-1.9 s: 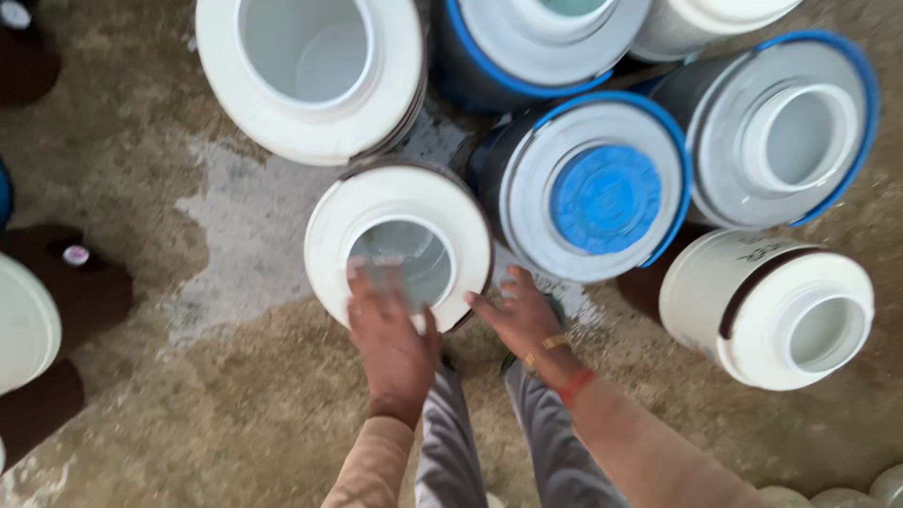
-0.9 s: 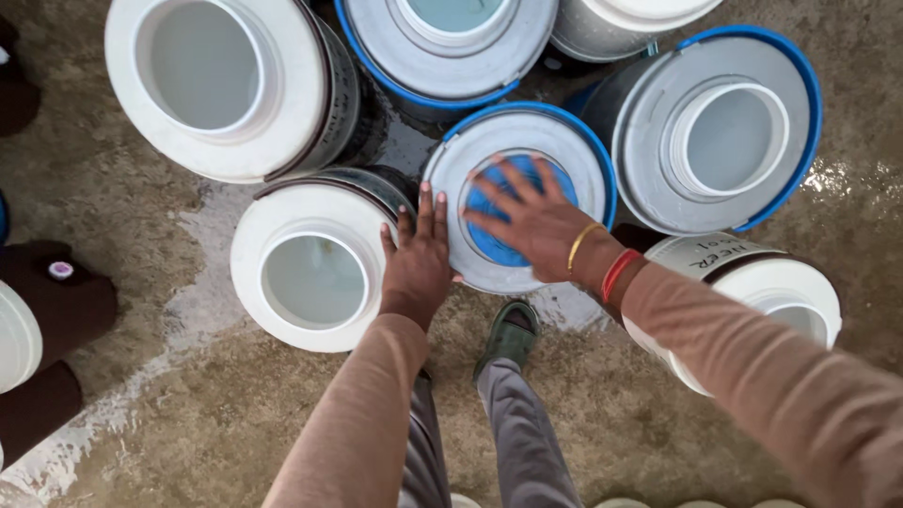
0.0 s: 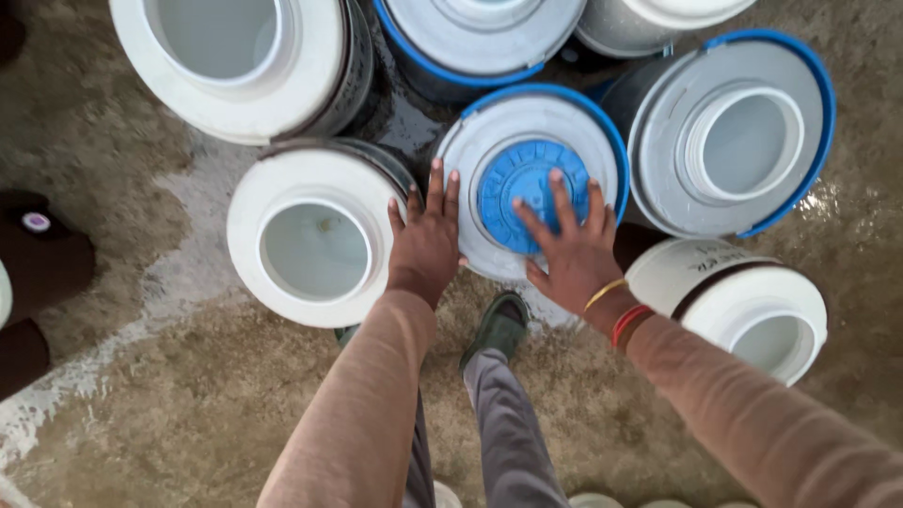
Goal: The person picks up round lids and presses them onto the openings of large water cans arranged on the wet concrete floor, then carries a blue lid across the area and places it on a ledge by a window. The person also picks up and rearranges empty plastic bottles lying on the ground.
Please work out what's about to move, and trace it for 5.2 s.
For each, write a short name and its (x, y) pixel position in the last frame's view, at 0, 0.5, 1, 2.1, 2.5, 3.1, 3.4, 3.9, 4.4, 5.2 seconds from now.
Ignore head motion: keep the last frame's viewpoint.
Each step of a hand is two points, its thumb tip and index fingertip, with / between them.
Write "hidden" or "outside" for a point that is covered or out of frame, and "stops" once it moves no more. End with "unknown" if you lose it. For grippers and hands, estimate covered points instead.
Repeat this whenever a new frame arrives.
right hand: (525, 267)/(521, 194) (468, 181)/(592, 140) (489, 255)/(506, 144) (495, 254)/(524, 140) (546, 247)/(511, 174) (463, 178)/(598, 141) (513, 261)/(486, 149) (464, 189)/(592, 136) (491, 254)/(496, 152) (489, 242)/(531, 130)

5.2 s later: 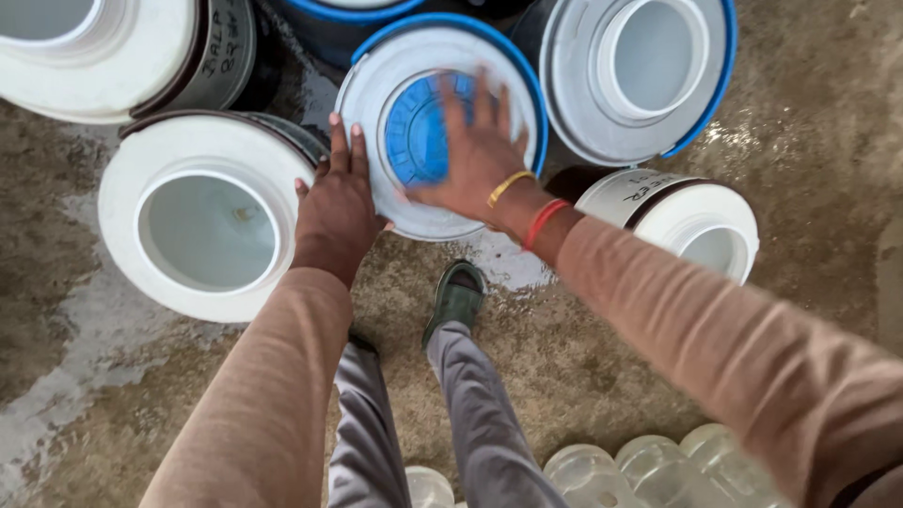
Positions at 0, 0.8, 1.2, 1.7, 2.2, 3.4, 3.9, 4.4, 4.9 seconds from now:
round blue lid: (443, 133) (436, 192) (480, 298) outside outside outside outside outside outside
left hand: (393, 224)/(357, 116) (397, 224)/(358, 114) (421, 278)/(397, 251) outside/(407, 446) outside outside outside outside outside
right hand: (411, 199)/(432, 66) (456, 273)/(401, 160) (501, 312)/(473, 248) (599, 463)/(518, 363) outside outside outside outside outside

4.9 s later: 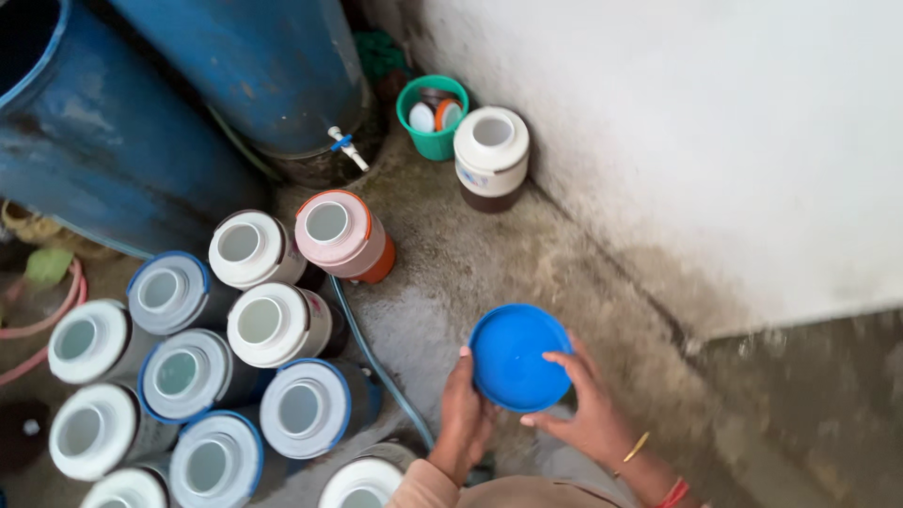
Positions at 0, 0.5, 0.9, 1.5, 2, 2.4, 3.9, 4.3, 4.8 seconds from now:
round blue lid: (521, 357) (503, 265) (452, 185) outside outside outside hidden hidden hidden
left hand: (462, 351)/(490, 353) (445, 272)/(472, 268) (402, 192)/(426, 191) (409, 10)/(431, 26) outside outside (404, 207)/(406, 210) (418, 270)/(416, 267) (399, 326)/(398, 323)
right hand: (527, 420)/(549, 351) (551, 305)/(538, 256) (474, 231)/(462, 163) (464, 24)/outside outside outside (421, 167)/(398, 171) (444, 241)/(420, 245) (413, 281)/(389, 290)

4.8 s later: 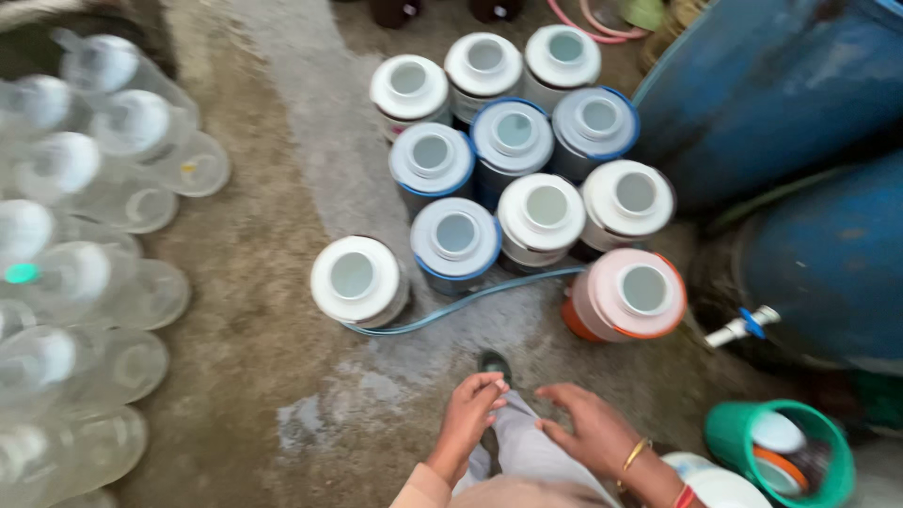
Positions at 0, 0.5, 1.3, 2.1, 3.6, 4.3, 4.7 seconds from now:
white and brown water can with black lettering: (360, 282) (360, 282) (360, 282) (366, 293) (294, 149) (336, 120) (336, 129)
left hand: (496, 384)/(500, 378) (412, 345)/(416, 337) (271, 355)/(284, 351) (279, 333)/(288, 335) (274, 158)/(274, 158) (316, 127)/(316, 125) (306, 108)/(313, 99)
right hand: (539, 427)/(537, 391) (472, 347)/(471, 327) (380, 326)/(400, 324) (385, 292)/(406, 257) (299, 142)/(300, 144) (332, 109)/(341, 115) (341, 135)/(351, 147)

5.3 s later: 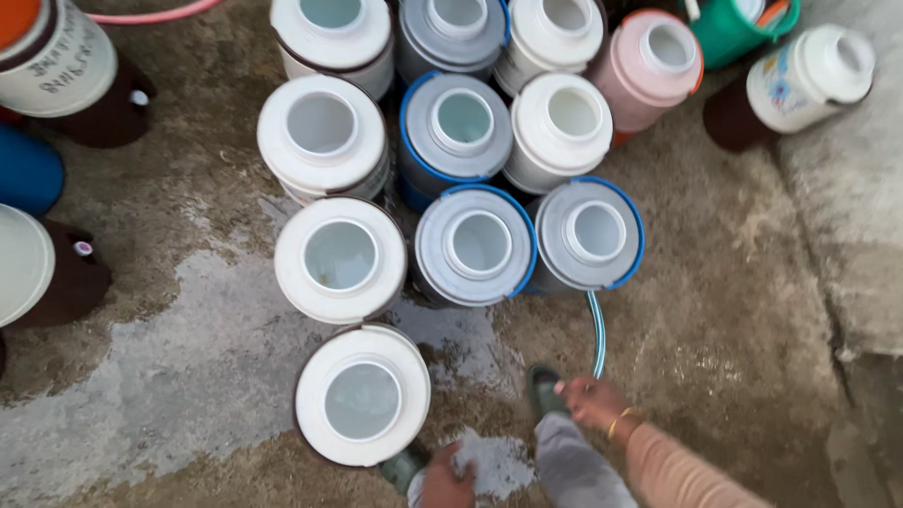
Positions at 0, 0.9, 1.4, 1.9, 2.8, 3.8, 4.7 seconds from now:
grey water can with blue handle: (584, 237) (578, 238) (585, 235) (593, 293) (483, 368) (459, 361) (459, 361)
left hand: (480, 454)/(463, 429) (581, 422)/(573, 426) (573, 421)/(565, 421) (574, 452)/(559, 447) (495, 433)/(465, 434) (543, 500)/(505, 467) (799, 388)/(741, 357)
right hand: (550, 378)/(564, 392) (601, 235)/(621, 219) (613, 213)/(617, 211) (615, 280)/(628, 279) (503, 374)/(503, 376) (601, 476)/(592, 455) (839, 407)/(821, 392)

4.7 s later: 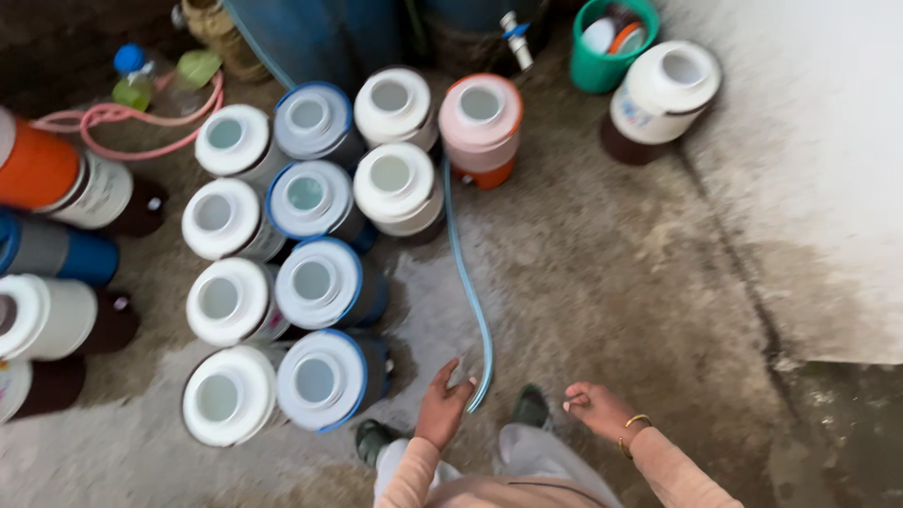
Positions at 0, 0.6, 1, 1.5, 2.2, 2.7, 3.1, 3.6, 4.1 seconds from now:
white and brown water can with colourful print: (660, 100) (660, 100) (660, 100) (660, 100) (660, 100) (664, 101) (649, 108) (559, 212) (515, 275)
left hand: (473, 383)/(456, 360) (593, 289)/(582, 272) (625, 232)/(617, 232) (625, 153)/(619, 159) (647, 191)/(645, 196) (658, 229)/(654, 235) (659, 216)/(649, 220) (636, 201)/(602, 199) (546, 256)/(535, 275)
right hand: (560, 403)/(564, 391) (621, 336)/(618, 326) (666, 268)/(663, 273) (706, 155)/(704, 185) (697, 98)/(710, 112) (694, 94)/(702, 86) (645, 93)/(663, 101) (592, 161)/(587, 186) (535, 250)/(542, 250)

